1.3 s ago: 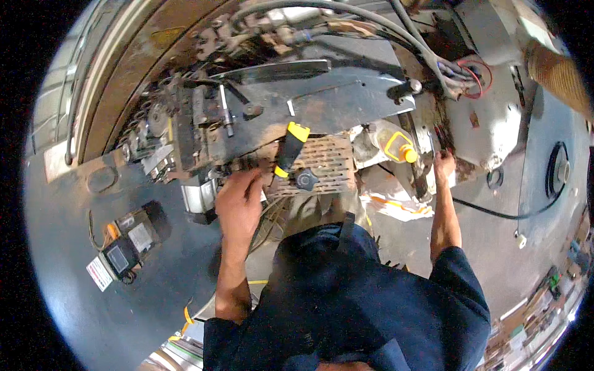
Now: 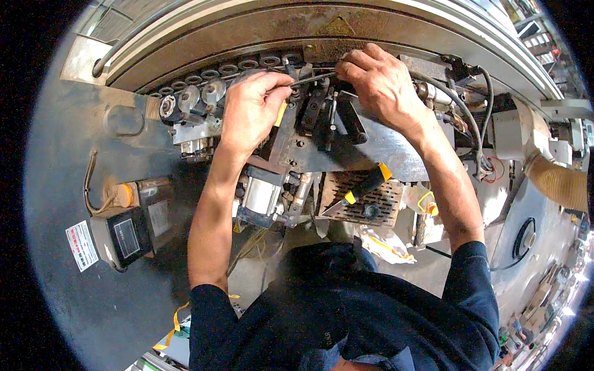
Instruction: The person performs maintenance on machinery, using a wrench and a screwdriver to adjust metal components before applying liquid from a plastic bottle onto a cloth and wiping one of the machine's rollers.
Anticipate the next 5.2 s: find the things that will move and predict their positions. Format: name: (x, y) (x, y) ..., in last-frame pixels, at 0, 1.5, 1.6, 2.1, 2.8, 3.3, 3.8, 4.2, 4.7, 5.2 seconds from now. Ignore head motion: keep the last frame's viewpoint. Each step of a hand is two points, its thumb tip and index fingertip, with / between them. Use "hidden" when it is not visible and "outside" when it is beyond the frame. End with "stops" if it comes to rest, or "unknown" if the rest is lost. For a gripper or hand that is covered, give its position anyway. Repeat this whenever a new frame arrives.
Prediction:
L-shaped metal hex wrench: (316, 78) (317, 71) (317, 72) (326, 83) (328, 87) (331, 91) (325, 91) (314, 81) (400, 190) (405, 197)
left hand: (287, 90)/(288, 80) (289, 86)/(286, 80) (289, 86)/(287, 78) (297, 88)/(299, 81) (304, 89)/(308, 81) (305, 91)/(311, 85) (302, 93)/(306, 82) (284, 67)/(285, 54) (283, 55)/(284, 49) (285, 68)/(284, 61)
right hand: (357, 80)/(345, 71) (349, 68)/(343, 59) (352, 74)/(347, 65) (358, 86)/(353, 82) (346, 93)/(358, 92) (345, 95)/(359, 101) (339, 98)/(355, 104) (332, 91)/(343, 96) (406, 195)/(407, 199) (412, 207)/(409, 210)

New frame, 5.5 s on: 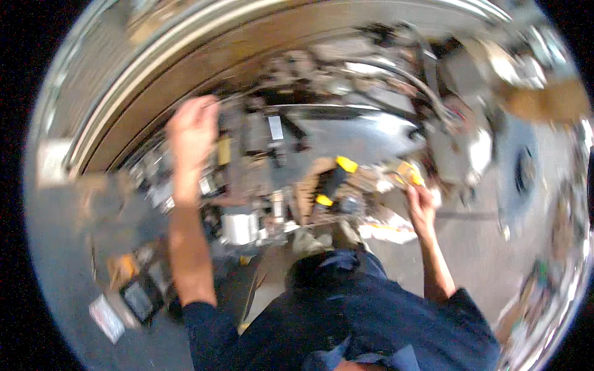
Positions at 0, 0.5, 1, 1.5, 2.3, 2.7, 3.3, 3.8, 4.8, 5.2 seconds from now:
L-shaped metal hex wrench: (403, 180) (419, 181) hidden hidden hidden hidden hidden hidden hidden hidden
pivoting metal bracket with upright bolt: (232, 113) (232, 113) (232, 113) (254, 110) (251, 100) (242, 102) (236, 104) (223, 107) (235, 121) (233, 123)
left hand: (214, 105)/(211, 99) (175, 122)/(173, 115) (195, 170)/(191, 163) (205, 144)/(203, 137) (201, 191)/(198, 185) (211, 128)/(211, 123) (206, 116)/(209, 110) (199, 146)/(197, 138) (222, 149)/(221, 143) (208, 144)/(205, 137)
right hand: (410, 188)/(406, 189) (420, 186)/(419, 188) (440, 175)/(440, 173) (222, 107)/(219, 91) (225, 98)/(219, 95) (219, 103)/(220, 100) (214, 95)/(216, 91) (209, 99)/(210, 97) (256, 138)/(252, 119) (229, 149)/(234, 110)

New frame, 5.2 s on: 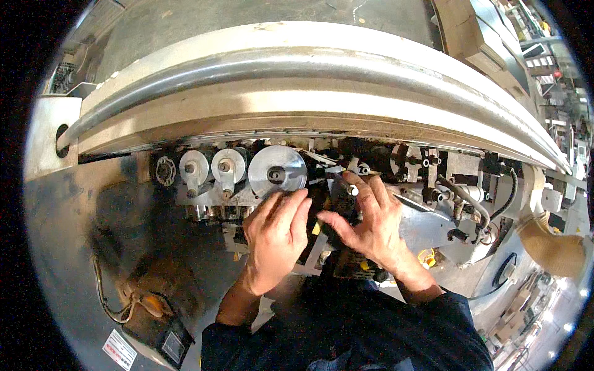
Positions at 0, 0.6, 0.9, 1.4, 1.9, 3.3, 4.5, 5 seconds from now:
L-shaped metal hex wrench: hidden hidden hidden hidden hidden hidden (361, 247) (345, 233)
pivoting metal bracket with upright bolt: (339, 187) hidden hidden hidden (338, 196) (272, 165) (338, 186) (338, 186)
left hand: (302, 201)/(302, 192) (315, 202)/(310, 177) (326, 200)/(324, 176) (332, 196)/(337, 168) (330, 198)/(334, 167) (278, 153)/(273, 129) (338, 250)/(337, 233) (337, 224)/(338, 213)
right hand: (324, 216)/(348, 176) (329, 216)/(347, 178) (331, 214)/(346, 178) (333, 216)/(345, 179) (331, 215)/(345, 178) (413, 246)/(415, 245) (365, 273)/(371, 264) (345, 257)/(357, 254)

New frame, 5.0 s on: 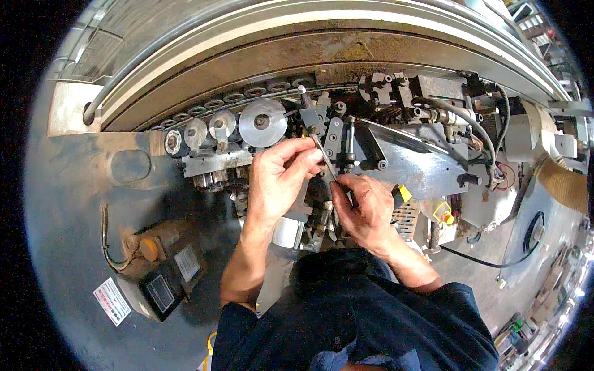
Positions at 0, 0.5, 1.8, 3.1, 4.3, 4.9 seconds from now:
L-shaped metal hex wrench: (327, 161) (327, 161) (344, 172) (358, 167) (309, 190) (338, 188)
left hand: (316, 152)/(318, 145) (325, 148)/(325, 156) (327, 140)/(351, 147) (296, 131)/(292, 108) (302, 153)/(304, 137) (307, 141)/(316, 103)
right hand: (333, 190)/(342, 180) (330, 189)/(337, 168) (358, 190)/(355, 188) (397, 174)/(387, 165) (319, 183)/(334, 157) (359, 188)/(360, 172)

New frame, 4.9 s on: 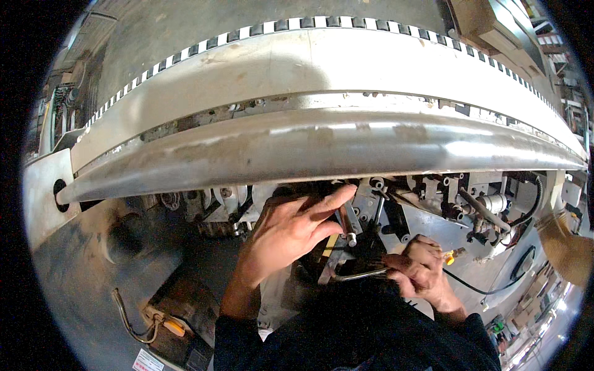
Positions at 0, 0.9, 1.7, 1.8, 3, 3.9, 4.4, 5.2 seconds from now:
L-shaped metal hex wrench: (364, 275) (382, 230) (380, 238) (380, 236) (382, 246) (371, 241) stops
left hand: (337, 225)/(356, 188) (334, 234)/(334, 224) (328, 234)/(329, 224) (317, 223)/(316, 213) (339, 219)/(359, 186) (337, 216)/(354, 187) (341, 221)/(353, 181) (327, 213)/(327, 200)
right hand: (384, 279)/(386, 258) (406, 237)/(414, 230) (409, 258)/(406, 240) (408, 253)/(405, 240) (409, 266)/(408, 253) (381, 272)/(375, 274) (369, 275)/(372, 261) (361, 279)/(366, 270)

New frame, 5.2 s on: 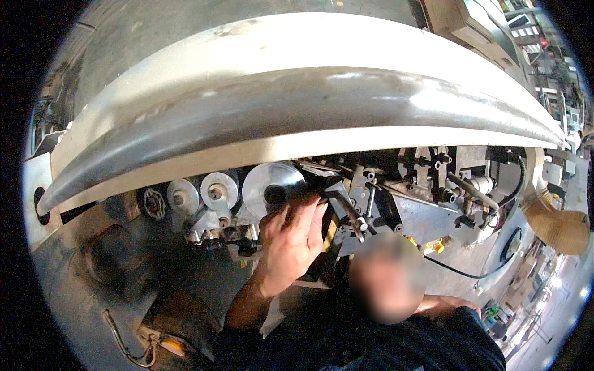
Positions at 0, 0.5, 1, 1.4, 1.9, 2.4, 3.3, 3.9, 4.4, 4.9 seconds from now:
L-shaped metal hex wrench: (360, 237) (413, 209) (355, 178) (339, 171) (380, 163) (366, 162) (382, 165) (362, 175) (355, 172) (366, 176)
pivoting metal bracket with upright bolt: (341, 203) (341, 203) (334, 202) (334, 191) (339, 203) (338, 199) (343, 201) (335, 203) (341, 198) (352, 185)
left hand: (320, 209)/(319, 195) (310, 204)/(307, 198) (315, 196)/(309, 195) (310, 200)/(305, 193) (292, 230)/(288, 224) (289, 240)/(288, 232) (293, 247)/(289, 239) (280, 177)/(279, 169) (318, 198)/(340, 176) (350, 191)/(356, 181)
right hand: (358, 274)/(361, 264) (389, 259)/(392, 243) (350, 210)/(361, 199) (340, 192)/(350, 184) (351, 197)/(371, 201) (346, 193)/(364, 196) (358, 198)/(371, 191) (345, 203)/(362, 193) (348, 203)/(358, 198) (360, 204)/(361, 192)

